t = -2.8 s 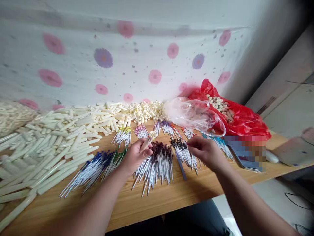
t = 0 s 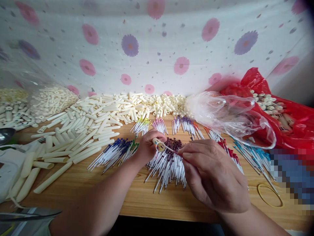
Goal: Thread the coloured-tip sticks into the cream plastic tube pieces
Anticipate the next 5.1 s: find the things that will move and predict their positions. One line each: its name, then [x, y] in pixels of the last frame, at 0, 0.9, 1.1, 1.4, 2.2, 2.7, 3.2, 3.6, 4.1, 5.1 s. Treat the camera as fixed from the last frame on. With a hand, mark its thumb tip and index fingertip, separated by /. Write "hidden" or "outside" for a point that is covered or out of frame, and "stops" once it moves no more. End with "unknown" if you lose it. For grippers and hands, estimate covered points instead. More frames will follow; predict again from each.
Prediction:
cream slotted plastic tube: [158, 144] [162, 138] [164, 139] [164, 137] [160, 128] [159, 132] [158, 133] [157, 134] [157, 132] [154, 140]
black-tipped stick: [170, 149] [169, 140] hidden hidden hidden hidden hidden hidden hidden hidden
black-tipped stick: hidden hidden hidden hidden hidden hidden [218, 156] [201, 144] [167, 139] [176, 139]
left hand: [168, 139]/[166, 143] [159, 139]/[165, 134] [161, 141]/[164, 137] [162, 141]/[160, 136] [161, 134]/[156, 137] [163, 136]/[158, 139] unknown
right hand: [185, 163]/[180, 160] [180, 145]/[172, 143] [179, 144]/[177, 144] [178, 140]/[176, 142] [250, 166]/[245, 166] [223, 157]/[214, 154] [225, 147]/[219, 149] [209, 134]/[204, 136] [177, 130]/[169, 126] [182, 138]/[183, 140]

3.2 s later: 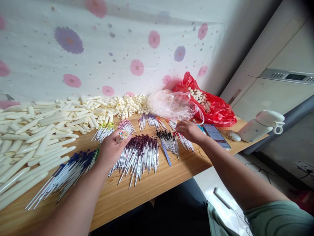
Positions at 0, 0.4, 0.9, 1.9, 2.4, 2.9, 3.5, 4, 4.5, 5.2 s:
cream slotted plastic tube: [123, 134] [123, 135] [122, 133] [120, 141] [127, 144] [127, 142] [127, 134] [126, 133] [121, 126] [123, 127]
black-tipped stick: [176, 139] [163, 133] [132, 137] [137, 133] [132, 139] [128, 138] [132, 131] hidden hidden hidden
right hand: [178, 131]/[176, 133] [166, 124]/[164, 127] [140, 126]/[132, 125] [142, 131]/[143, 132] [144, 143]/[138, 145] [140, 143]/[134, 141] [140, 133]/[136, 132] [138, 131]/[138, 133] [164, 120]/[161, 119] [172, 142]/[171, 145]

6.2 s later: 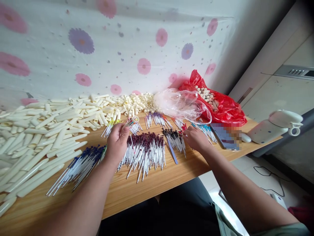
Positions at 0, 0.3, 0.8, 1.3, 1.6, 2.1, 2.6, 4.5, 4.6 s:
cream slotted plastic tube: [130, 123] [131, 123] [131, 123] [132, 122] [132, 123] [133, 124] [134, 130] [136, 139] [136, 139]
black-tipped stick: hidden hidden hidden hidden hidden hidden [149, 145] [155, 134] [150, 133]
left hand: [128, 127]/[128, 131] [128, 127]/[128, 131] [128, 127]/[129, 130] [128, 127]/[129, 130] [129, 127]/[130, 130] [129, 128]/[130, 132] [142, 136]/[139, 140] [141, 134]/[141, 136] [142, 134]/[141, 137]
right hand: [185, 135]/[185, 137] [185, 136]/[186, 139] [192, 141]/[190, 143] [181, 143]/[185, 148] [175, 142]/[179, 149] [165, 141]/[164, 144] [156, 133]/[154, 137] [167, 142]/[167, 138] [163, 138]/[158, 137]

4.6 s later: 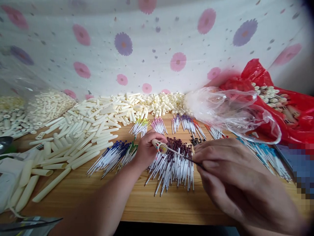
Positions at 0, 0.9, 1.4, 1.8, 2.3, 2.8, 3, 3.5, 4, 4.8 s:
cream slotted plastic tube: [160, 146] [163, 144] [165, 141] [165, 140] [163, 137] [161, 135] [161, 132] [139, 129] [144, 140] [130, 128]
black-tipped stick: [181, 155] [177, 149] [173, 142] hidden hidden hidden hidden hidden hidden hidden
left hand: [167, 141]/[166, 144] [170, 144]/[166, 141] [162, 144]/[165, 138] [163, 144]/[163, 136] [162, 141]/[159, 135] [161, 139]/[158, 135] [156, 136]/[157, 134] [152, 131]/[148, 138] [157, 137]/[151, 143] [144, 127]/[142, 134]
right hand: [202, 168]/[195, 168] [189, 156]/[187, 156] [182, 145]/[176, 143] [181, 144]/[179, 144] [179, 140]/[175, 140] [181, 140]/[175, 137] [196, 128]/[192, 126] [175, 145]/[174, 147] [158, 154]/[155, 158] [160, 148]/[157, 149]

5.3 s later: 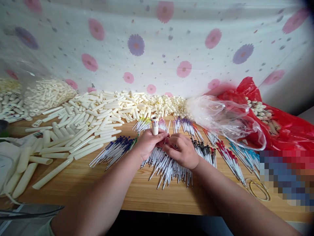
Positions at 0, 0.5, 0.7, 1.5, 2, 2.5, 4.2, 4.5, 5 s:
cream slotted plastic tube: [156, 127] [158, 126] [156, 125] [124, 116] [130, 121] [159, 128] [159, 133] [159, 135] [162, 137]
green-tipped stick: hidden hidden hidden hidden hidden [159, 141] [199, 146] [189, 142] [181, 138]
left hand: [169, 135]/[167, 138] [168, 138]/[166, 141] [163, 135]/[161, 138] [138, 114]/[136, 120] [144, 118]/[144, 120] [165, 135]/[162, 139] [164, 132]/[159, 135] [166, 132]/[161, 136] [169, 134]/[162, 137]
right hand: [166, 146]/[165, 146] [175, 133]/[168, 130] [175, 126]/[172, 127] [158, 134]/[155, 135] [149, 139]/[147, 141] [171, 137]/[167, 139] [214, 161]/[210, 148] [199, 153]/[194, 153] [188, 147]/[184, 147]

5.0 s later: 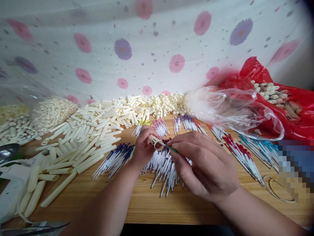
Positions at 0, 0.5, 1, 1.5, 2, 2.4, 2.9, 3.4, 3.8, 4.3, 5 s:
cream slotted plastic tube: [156, 142] [158, 137] [158, 138] [160, 141] [159, 140] [158, 137] [157, 136] [176, 154] [161, 149] [153, 144] [134, 127]
green-tipped stick: [167, 147] [167, 141] [170, 140] [172, 145] hidden hidden hidden hidden hidden hidden hidden
left hand: [163, 139]/[158, 142] [154, 142]/[159, 130] [153, 142]/[157, 133] [153, 144]/[160, 137] [157, 144]/[158, 134] [156, 142]/[154, 132] [156, 142]/[153, 132] [161, 157]/[169, 160] [144, 157]/[159, 161] [153, 151]/[152, 153] [153, 129]/[151, 131]
right hand: [178, 156]/[169, 158] [176, 144]/[169, 141] [176, 143]/[175, 143] [180, 149]/[179, 149] [174, 143]/[172, 144] [173, 141]/[170, 142] [174, 142]/[169, 140] [153, 135]/[153, 135] [129, 147]/[130, 150] [142, 136]/[143, 139] [166, 142]/[163, 141]

